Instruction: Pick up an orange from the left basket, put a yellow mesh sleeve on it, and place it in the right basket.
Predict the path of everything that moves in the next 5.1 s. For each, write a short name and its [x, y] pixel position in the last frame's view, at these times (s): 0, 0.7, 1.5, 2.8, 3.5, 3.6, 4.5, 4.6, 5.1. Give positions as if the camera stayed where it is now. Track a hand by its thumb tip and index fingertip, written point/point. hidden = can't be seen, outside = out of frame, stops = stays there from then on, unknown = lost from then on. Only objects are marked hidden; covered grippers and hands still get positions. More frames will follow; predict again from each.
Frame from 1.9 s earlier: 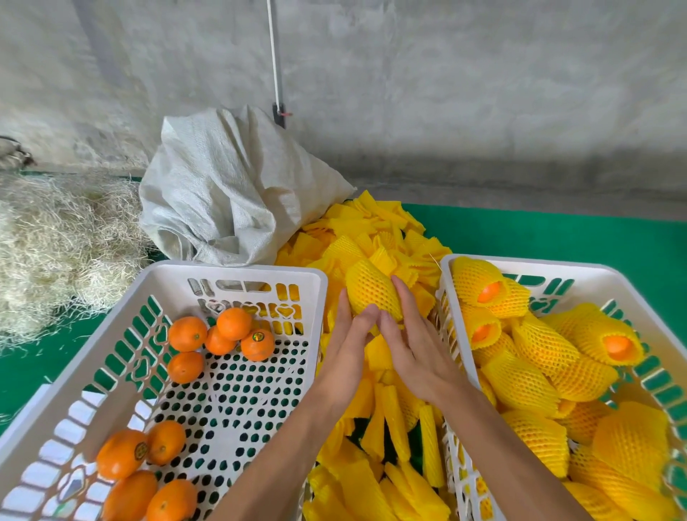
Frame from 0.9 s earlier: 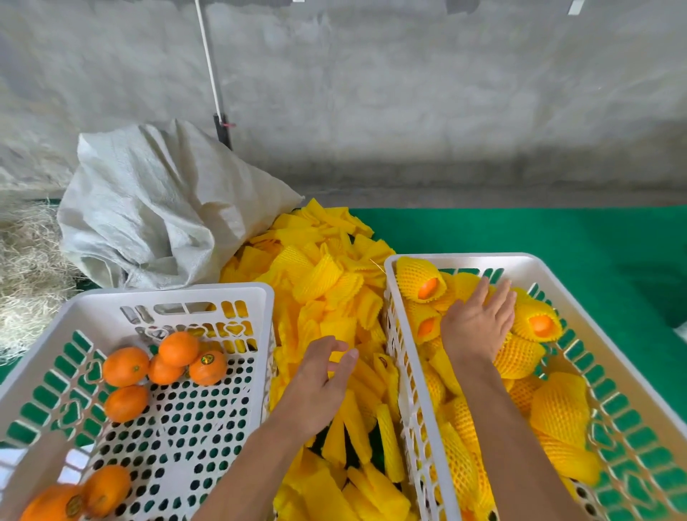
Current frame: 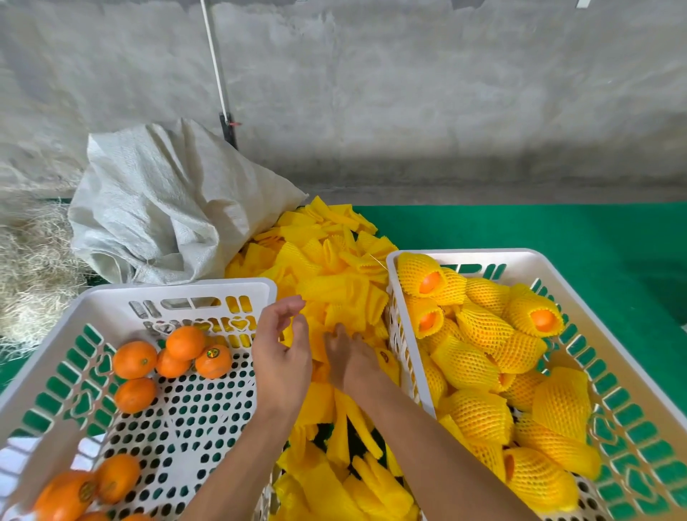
orange: [186, 343] [174, 338] [300, 303] [298, 304] [338, 310] [342, 313] [290, 295] [294, 299] [308, 303]
yellow mesh sleeve: hidden [322, 309] [327, 297] [339, 289] [347, 331] [345, 327] [325, 293] [325, 285] [313, 284]
left hand: [295, 316]/[301, 303] [207, 351]/[188, 330] [309, 299]/[311, 284] [303, 298]/[302, 281] [322, 296]/[335, 295] [326, 300]/[338, 297] [301, 288]/[281, 280] [313, 295]/[272, 268] [321, 299]/[292, 275]
right hand: [333, 363]/[329, 335] [314, 315]/[317, 305] [329, 282]/[324, 286] [327, 301]/[335, 284] [319, 331]/[327, 288] [318, 331]/[325, 293] [320, 304]/[323, 283] [321, 300]/[327, 270] [343, 280]/[342, 294]

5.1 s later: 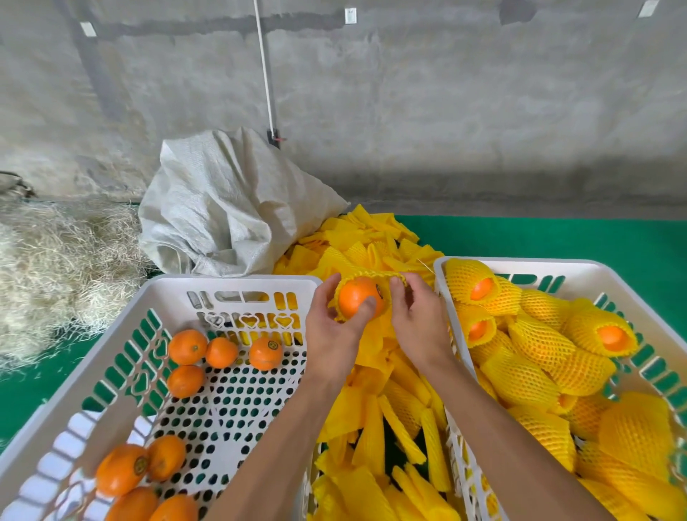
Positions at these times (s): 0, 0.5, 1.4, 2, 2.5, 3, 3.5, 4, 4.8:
orange: [359, 298] [343, 300] [341, 297] [347, 291] [377, 290] [507, 267] [532, 340] stops
yellow mesh sleeve: [363, 281] [343, 283] [341, 284] [343, 278] [378, 284] [504, 261] [532, 340] stops
left hand: [372, 295]/[342, 271] [340, 286]/[326, 286] [345, 286]/[320, 265] [357, 290]/[340, 274] [383, 327]/[356, 269] [378, 321]/[352, 288] [379, 334]/[367, 310] [366, 328]/[360, 312] outside
right hand: [394, 278]/[391, 293] [367, 300]/[373, 284] [359, 310]/[369, 281] [369, 299]/[370, 275] [363, 296]/[397, 261] [480, 285]/[513, 249] [398, 335]/[399, 305] [368, 363]/[362, 329] [358, 484]/[362, 473]

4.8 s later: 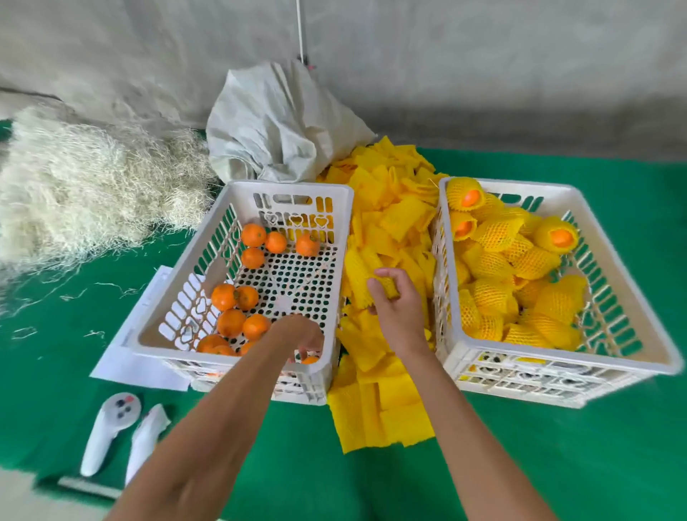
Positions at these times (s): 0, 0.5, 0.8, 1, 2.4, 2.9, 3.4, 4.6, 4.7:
orange: [310, 359] [307, 354] [301, 285] [333, 251] [395, 291] [394, 298] [377, 282] stops
yellow mesh sleeve: hidden hidden [375, 297] [390, 289] [396, 318] [403, 281] [391, 271] [379, 268] [378, 269]
left hand: [312, 346]/[308, 349] [306, 350]/[309, 336] [309, 291]/[313, 275] [340, 258]/[341, 238] [389, 287]/[397, 285] [398, 291]/[397, 286] [395, 290]/[376, 267] [389, 283]/[366, 267] [389, 280]/[366, 270]
right hand: [373, 278]/[375, 275] [358, 306]/[373, 285] [377, 288]/[374, 289] [397, 293]/[399, 283] [392, 302]/[391, 302] [413, 272]/[403, 287] [397, 273]/[395, 273] [396, 288]/[398, 281] [394, 289]/[397, 284]

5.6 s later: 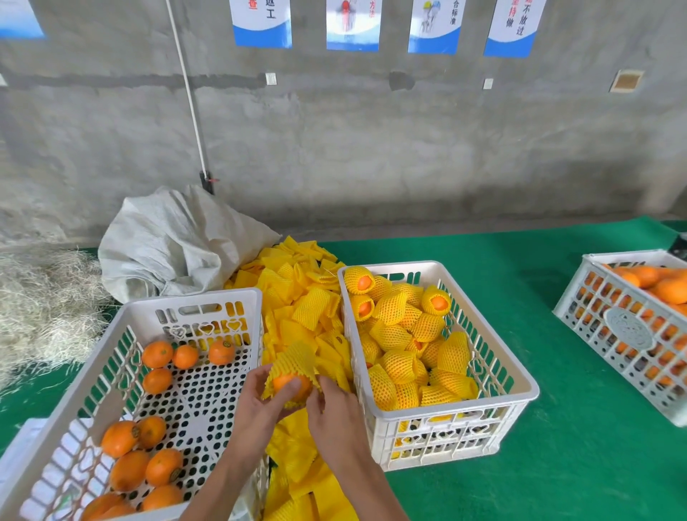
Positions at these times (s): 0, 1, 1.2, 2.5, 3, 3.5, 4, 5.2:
orange: [291, 385] [306, 375] [314, 363] [417, 345] [380, 351] [397, 366] stops
yellow mesh sleeve: [293, 367] [307, 365] [320, 354] [417, 342] [380, 348] [397, 366] stops
yellow mesh sleeve: hidden hidden hidden hidden hidden hidden [291, 427] [297, 360]
left hand: [298, 384]/[283, 366] [302, 368]/[296, 366] [329, 369]/[316, 357] [382, 350]/[371, 317] [327, 362]/[325, 337] [186, 453]/[183, 424] [170, 473]/[184, 443] [292, 359]/[293, 342]
right hand: [312, 383]/[314, 368] [317, 381]/[328, 357] [336, 369]/[339, 346] [401, 353]/[440, 336] [347, 359]/[365, 338] [280, 448]/[288, 417] [281, 440]/[283, 433] [300, 363]/[301, 356]

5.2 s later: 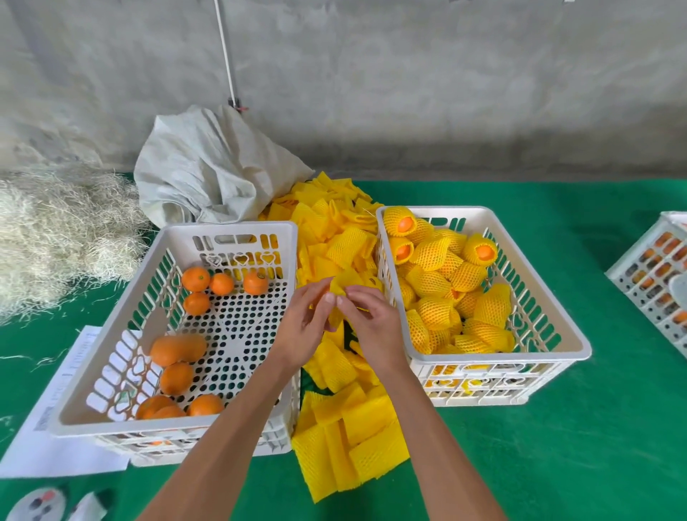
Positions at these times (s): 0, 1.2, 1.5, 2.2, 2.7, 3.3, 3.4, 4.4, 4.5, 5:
orange: hidden hidden hidden [336, 338] [319, 293] [345, 326] [344, 324] [328, 304] stops
yellow mesh sleeve: [337, 295] [352, 316] [364, 321] [369, 329] [370, 310] [356, 312] [356, 309] [340, 299] [341, 297] [339, 294]
left hand: [333, 294]/[332, 278] [342, 305]/[348, 302] [346, 312]/[350, 303] [342, 306]/[356, 306] [328, 302]/[312, 280] [365, 331]/[351, 302] [363, 325]/[344, 311] [336, 304]/[334, 299] [343, 314]/[334, 299] [346, 308]/[317, 295]
right hand: [341, 299]/[341, 291] [368, 312]/[363, 316] [377, 318]/[369, 313] [389, 307]/[376, 310] [386, 311]/[380, 307] [372, 308]/[361, 319] [371, 306]/[360, 315] [348, 311]/[350, 295] [353, 310]/[353, 294] [362, 312]/[363, 301]

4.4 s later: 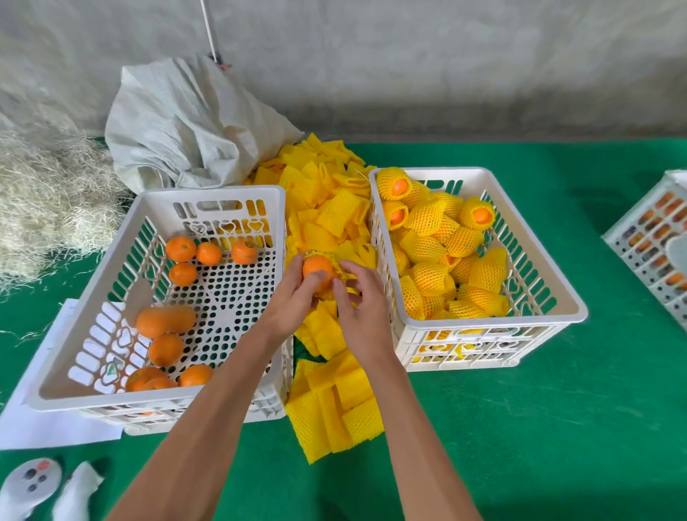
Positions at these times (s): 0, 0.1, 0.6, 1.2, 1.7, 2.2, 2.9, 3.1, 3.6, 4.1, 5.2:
orange: [318, 271] [320, 272] [319, 271] [330, 284] [321, 277] [327, 283] [317, 273] [334, 279] [321, 280] [323, 272] [430, 279]
yellow mesh sleeve: [331, 265] [331, 263] [329, 260] [334, 273] [322, 264] [335, 273] [323, 264] [338, 272] [322, 267] [330, 268] [430, 277]
left hand: [327, 270]/[325, 266] [334, 281]/[325, 266] [337, 275]/[307, 262] [346, 284]/[326, 256] [335, 280]/[310, 252] [337, 288]/[330, 254] [327, 274]/[305, 242] [342, 285]/[331, 253] [336, 279]/[307, 259] [329, 274]/[318, 248] [344, 293]/[337, 270]
right hand: [339, 278]/[341, 260] [344, 276]/[344, 260] [353, 279]/[355, 267] [355, 290]/[363, 266] [345, 285]/[347, 277] [346, 296]/[352, 280] [341, 289]/[351, 271] [350, 292]/[359, 272] [345, 290]/[344, 294] [343, 294]/[339, 279] [411, 289]/[430, 280]

